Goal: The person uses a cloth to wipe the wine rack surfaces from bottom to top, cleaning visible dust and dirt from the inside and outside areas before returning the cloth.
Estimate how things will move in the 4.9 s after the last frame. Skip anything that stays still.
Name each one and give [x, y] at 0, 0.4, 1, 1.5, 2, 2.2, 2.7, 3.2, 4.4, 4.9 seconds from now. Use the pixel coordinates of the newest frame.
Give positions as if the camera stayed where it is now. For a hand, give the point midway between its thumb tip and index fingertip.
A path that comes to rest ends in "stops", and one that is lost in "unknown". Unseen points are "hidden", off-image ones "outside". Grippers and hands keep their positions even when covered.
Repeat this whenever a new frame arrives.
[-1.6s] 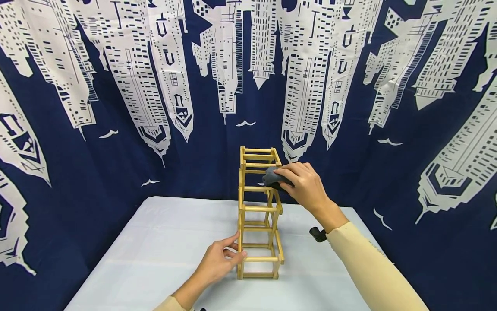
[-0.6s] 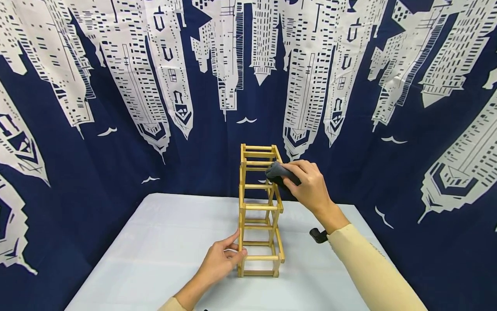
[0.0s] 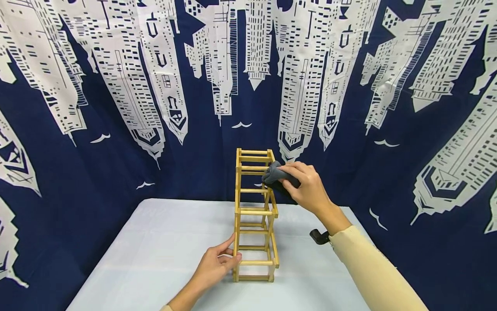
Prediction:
stepped wooden wine rack: [255, 215] [255, 215] [256, 214] [256, 215] [252, 214] [253, 214] [254, 214] [255, 213] [275, 222] [275, 222]
dark gray cloth: [277, 179] [279, 206] [266, 212] [266, 213] [302, 221] [310, 229] [310, 241] [302, 247] [286, 261] [240, 279]
left hand: [244, 244] [244, 244] [246, 244] [245, 244] [238, 243] [232, 240] [224, 232] [241, 248] [230, 249] [227, 247]
right hand: [285, 175] [278, 198] [270, 211] [273, 213] [307, 214] [315, 219] [317, 231] [309, 237] [288, 255] [244, 275]

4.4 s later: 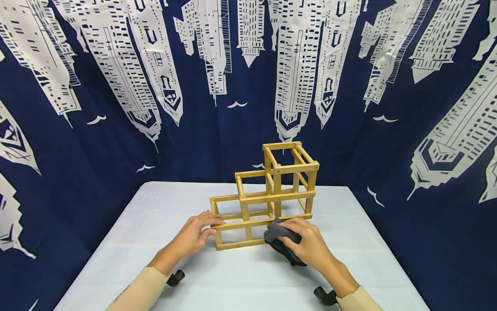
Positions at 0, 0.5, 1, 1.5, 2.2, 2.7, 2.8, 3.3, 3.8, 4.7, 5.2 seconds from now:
dark gray cloth: [281, 238] [236, 255] [222, 259] [241, 258] [265, 254] [224, 258] [224, 258] [215, 243] [215, 246] [245, 242] [251, 248]
right hand: [283, 233] [240, 252] [226, 254] [244, 252] [267, 249] [228, 254] [227, 253] [222, 243] [222, 244] [250, 244] [255, 247]

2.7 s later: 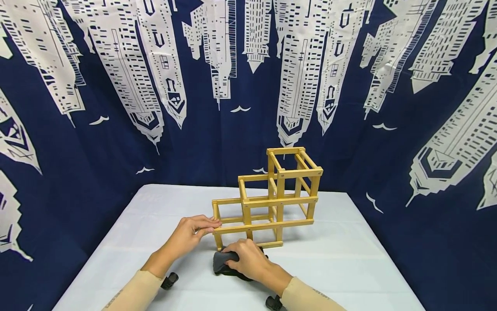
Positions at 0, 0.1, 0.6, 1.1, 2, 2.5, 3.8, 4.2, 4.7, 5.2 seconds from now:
dark gray cloth: [225, 263] [225, 262] [217, 247] [217, 250] [247, 245] [252, 252] [279, 240] [279, 245] [277, 240] [251, 234]
right hand: [229, 258] [229, 257] [224, 247] [224, 248] [252, 248] [257, 251] [285, 245] [286, 247] [284, 242] [256, 239]

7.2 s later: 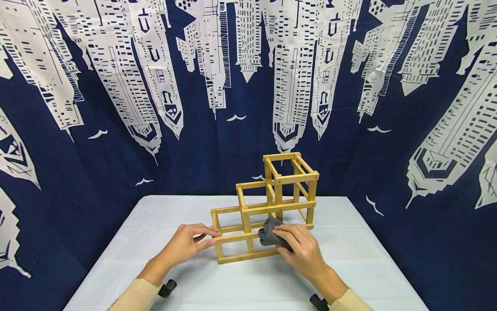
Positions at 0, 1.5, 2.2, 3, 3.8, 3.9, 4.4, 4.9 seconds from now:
dark gray cloth: [273, 234] [259, 230] [283, 229] [286, 235] [303, 230] [311, 229] [315, 227] [314, 226]
right hand: [280, 235] [266, 229] [290, 221] [291, 227] [312, 223] [319, 222] [322, 218] [322, 215]

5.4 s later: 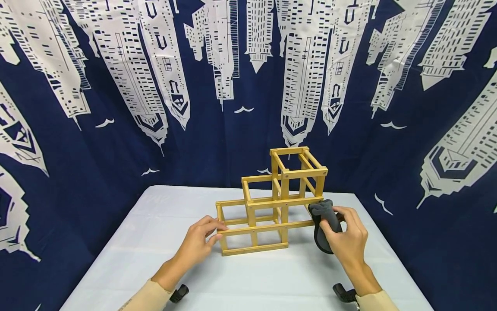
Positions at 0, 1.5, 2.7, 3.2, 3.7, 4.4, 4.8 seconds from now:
dark gray cloth: [324, 223] [254, 221] [321, 215] [301, 212] [292, 208] [292, 211] [305, 210]
right hand: [333, 213] [260, 213] [332, 202] [310, 203] [301, 195] [300, 198] [315, 198]

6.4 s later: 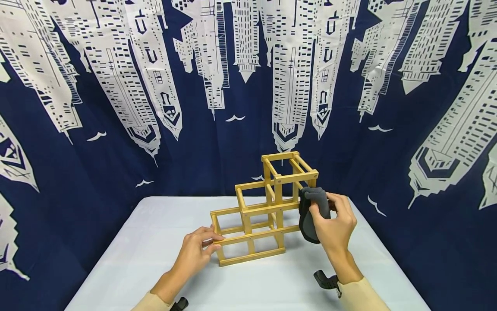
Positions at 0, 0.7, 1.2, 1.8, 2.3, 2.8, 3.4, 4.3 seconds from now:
dark gray cloth: [312, 211] [284, 193] [306, 190] [324, 195] [336, 222] [338, 241] [342, 264] [334, 268]
left hand: [228, 243] [228, 243] [227, 243] [228, 240] [254, 211] [263, 209] [246, 202] [294, 220]
right hand: [324, 196] [292, 183] [315, 179] [337, 182] [349, 205] [350, 225] [354, 244] [347, 248]

